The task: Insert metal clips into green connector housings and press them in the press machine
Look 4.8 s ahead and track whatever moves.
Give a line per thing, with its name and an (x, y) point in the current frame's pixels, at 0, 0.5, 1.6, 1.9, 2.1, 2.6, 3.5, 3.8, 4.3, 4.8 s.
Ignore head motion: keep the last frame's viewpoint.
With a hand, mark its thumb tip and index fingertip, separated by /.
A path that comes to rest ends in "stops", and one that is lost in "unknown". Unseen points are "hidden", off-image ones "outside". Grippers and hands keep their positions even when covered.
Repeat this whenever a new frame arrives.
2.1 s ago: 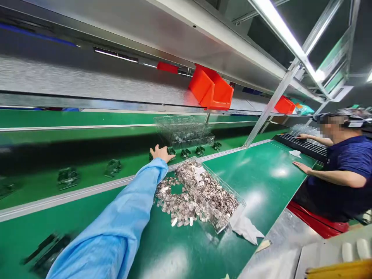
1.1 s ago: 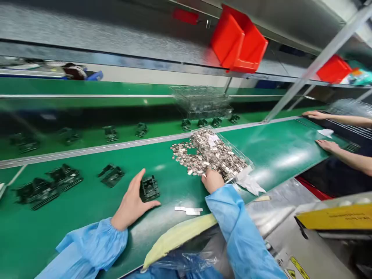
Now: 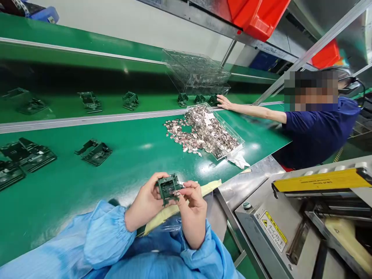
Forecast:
green connector housing: (169, 189) (171, 193) (175, 206) (166, 186) (174, 171) (189, 182) (205, 182) (204, 181) (190, 182) (194, 194)
strip of metal clips: (186, 184) (186, 184) (186, 184) (186, 184) (187, 186) (188, 195) (191, 212) (190, 207) (193, 195) (196, 179)
left hand: (178, 201)/(169, 179) (176, 203)/(172, 183) (175, 210)/(180, 196) (171, 194)/(168, 178) (181, 180)/(174, 167) (196, 193)/(192, 178) (214, 194)/(209, 182) (212, 189)/(209, 175) (198, 191)/(192, 176) (196, 201)/(195, 186)
right hand: (177, 193)/(176, 195) (178, 194)/(176, 197) (181, 206)/(184, 209) (199, 195)/(198, 187) (191, 189)/(191, 183) (205, 198)/(205, 198) (196, 204)/(187, 209) (194, 204)/(185, 212) (211, 205)/(205, 203) (196, 195)/(195, 198)

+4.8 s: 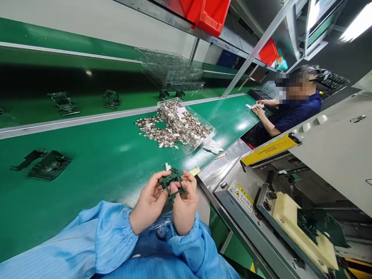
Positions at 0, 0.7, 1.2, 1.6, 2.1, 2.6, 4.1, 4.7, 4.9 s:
green connector housing: (173, 184) (274, 256) (336, 237) (311, 222) stops
green connector housing: (111, 99) (111, 99) (111, 99) (111, 99) (111, 99) (111, 99) (132, 158) (153, 180) (155, 182)
green connector housing: (308, 223) (308, 223) (303, 210) (216, 199) (181, 136) (154, 89) (156, 95) stops
left hand: (172, 188)/(170, 175) (265, 237)/(281, 214) (329, 235)/(317, 202) (224, 208)/(228, 193) unknown
right hand: (172, 184)/(172, 187) outside/(319, 249) (350, 256)/outside outside/(364, 271) unknown

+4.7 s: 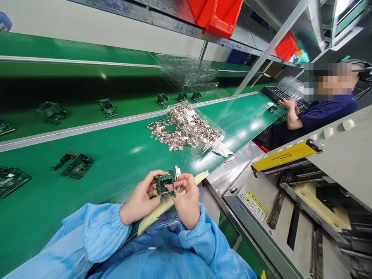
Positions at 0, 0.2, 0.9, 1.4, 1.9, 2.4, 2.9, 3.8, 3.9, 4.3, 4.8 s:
green connector housing: (165, 184) (166, 186) (167, 189) (167, 193) (171, 199) (171, 187) (194, 169) (193, 183) (193, 183) (189, 173) (178, 176)
left hand: (167, 193)/(166, 176) (163, 190)/(166, 177) (166, 192)/(166, 180) (167, 195)/(167, 183) (171, 201)/(172, 188) (172, 188)/(171, 176) (197, 177)/(195, 168) (196, 185)/(192, 174) (195, 185)/(192, 174) (193, 176)/(188, 165) (181, 180)/(174, 170)
right hand: (170, 186)/(177, 180) (170, 188)/(178, 181) (170, 192)/(176, 189) (170, 194)/(174, 194) (177, 201)/(180, 201) (190, 195)/(188, 194) (186, 196)/(183, 199) (179, 200)/(178, 202) (178, 201)/(178, 200) (180, 201)/(175, 206) (187, 187)/(186, 187)

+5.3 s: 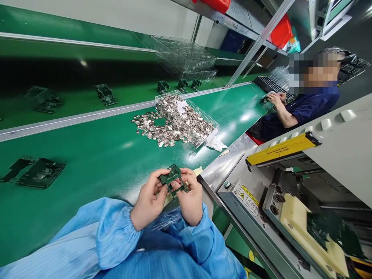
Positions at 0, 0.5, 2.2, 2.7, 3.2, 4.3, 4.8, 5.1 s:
green connector housing: (323, 229) (323, 229) hidden (153, 79) (156, 89) stops
green connector housing: (174, 181) (219, 227) hidden hidden hidden hidden hidden hidden
green connector housing: (105, 95) (105, 95) (105, 95) (105, 95) (113, 81) (102, 176) (138, 178) (142, 184)
left hand: (169, 185)/(169, 173) (196, 210)/(201, 188) unknown
right hand: (172, 180)/(174, 186) (200, 236)/(213, 193) unknown

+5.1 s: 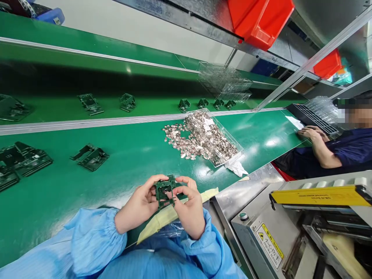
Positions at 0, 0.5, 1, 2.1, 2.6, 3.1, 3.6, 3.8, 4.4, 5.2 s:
green connector housing: (166, 191) (167, 195) (172, 210) (194, 191) (197, 193) (201, 198) (194, 172) (184, 180) (190, 205) outside
left hand: (169, 201)/(169, 182) (168, 196)/(170, 184) (168, 218)/(176, 202) (201, 203)/(195, 190) (205, 204)/(198, 191) (209, 210)/(204, 195) (202, 186)/(196, 175) (196, 194)/(185, 182) (190, 213)/(190, 198) outside
right hand: (171, 193)/(170, 197) (171, 195)/(174, 196) (175, 214)/(179, 218) (192, 216)/(189, 214) (193, 214)/(186, 219) (188, 214)/(179, 217) (180, 215)/(180, 225) (190, 218)/(188, 219) (193, 210)/(192, 211) outside

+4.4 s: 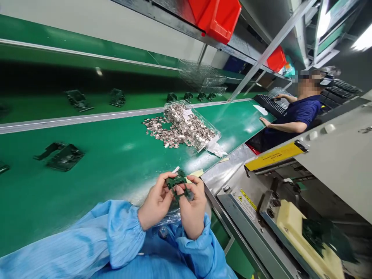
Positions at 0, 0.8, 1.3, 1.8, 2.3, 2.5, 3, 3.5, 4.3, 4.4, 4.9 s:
green connector housing: (317, 234) (317, 234) (338, 243) (234, 216) (234, 211) (229, 169) (158, 95) (160, 97) stops
green connector housing: (180, 186) outside outside (313, 235) hidden hidden hidden hidden hidden hidden hidden
green connector housing: (117, 98) (117, 98) (117, 98) (117, 98) (117, 98) (117, 98) (117, 98) (142, 98) (138, 170) (138, 170) (162, 183)
left hand: (179, 189)/(178, 177) (279, 252)/(294, 229) (366, 261)/(347, 228) (243, 228)/(241, 205) (242, 220)/(241, 201) (221, 173)/(226, 156) (162, 98)/(154, 92) (142, 100)/(140, 92) (139, 179)/(144, 156) (145, 178)/(146, 160) (162, 191)/(162, 173)
right hand: (182, 186)/(181, 188) outside/(332, 276) outside outside unknown

